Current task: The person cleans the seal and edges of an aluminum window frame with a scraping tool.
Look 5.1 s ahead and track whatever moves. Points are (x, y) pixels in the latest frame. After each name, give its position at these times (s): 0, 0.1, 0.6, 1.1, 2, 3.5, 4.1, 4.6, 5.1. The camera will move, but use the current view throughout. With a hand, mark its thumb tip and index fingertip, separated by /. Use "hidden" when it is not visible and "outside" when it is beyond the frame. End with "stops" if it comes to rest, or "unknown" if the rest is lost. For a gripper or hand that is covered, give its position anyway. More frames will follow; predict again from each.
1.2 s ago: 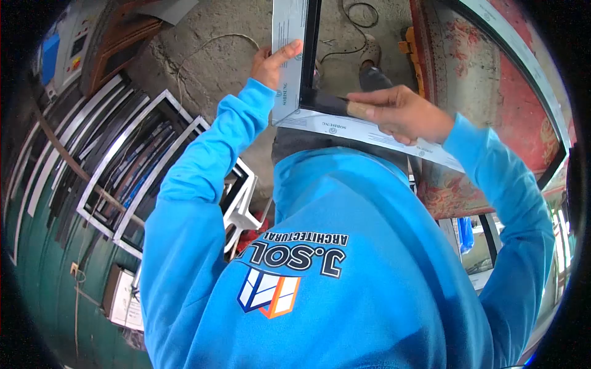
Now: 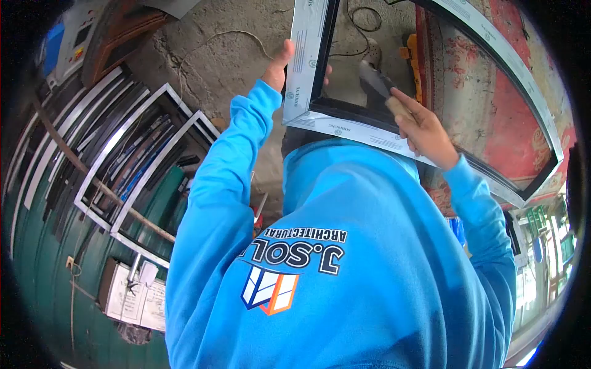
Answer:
aluminum window frame with white protective film: (434, 83) (439, 81) (463, 93) (476, 112) (490, 117) outside (472, 112) (484, 125) (486, 132)
wooden-handled scraper: (392, 98) (386, 113) (434, 115) (448, 192) (448, 227) (469, 207) (469, 203) (463, 201) (463, 200)
left hand: (289, 44)/(323, 52) (284, 49)/(319, 57) (295, 76)/(300, 79) (303, 65)/(303, 53) (299, 56)/(289, 48) outside (301, 83)/(285, 59) (327, 89)/(314, 67) (322, 117)/(309, 102)
right hand: (394, 124)/(388, 95) (395, 128)/(394, 91) (433, 140)/(444, 108) (421, 198)/(420, 198) (439, 222)/(451, 231) (458, 196)/(462, 205) (462, 184)/(472, 190) (448, 187)/(460, 191) (446, 187)/(460, 190)

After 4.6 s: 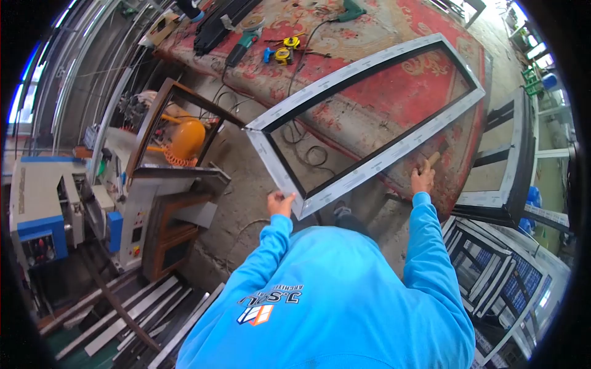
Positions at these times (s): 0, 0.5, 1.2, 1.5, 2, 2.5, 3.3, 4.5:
aluminum window frame with white protective film: (368, 120) (369, 120) (369, 116) (352, 121) stops
wooden-handled scraper: (434, 159) (433, 159) (435, 161) (403, 181) (207, 226) (153, 225) (117, 192) (111, 189)
left hand: (294, 196)/(281, 191) (302, 210)/(296, 212) (297, 213)/(297, 217) (274, 214)/(277, 215) (218, 228)/(209, 214) (156, 230)/(152, 228) (122, 194)/(118, 195) (118, 194)/(115, 196)
right hand: (416, 168)/(426, 159) (416, 170)/(424, 159) (425, 166)/(428, 161) (389, 190)/(397, 181) (202, 226)/(203, 219) (259, 217)/(263, 203) (271, 197)/(278, 198) (214, 261)/(222, 258)

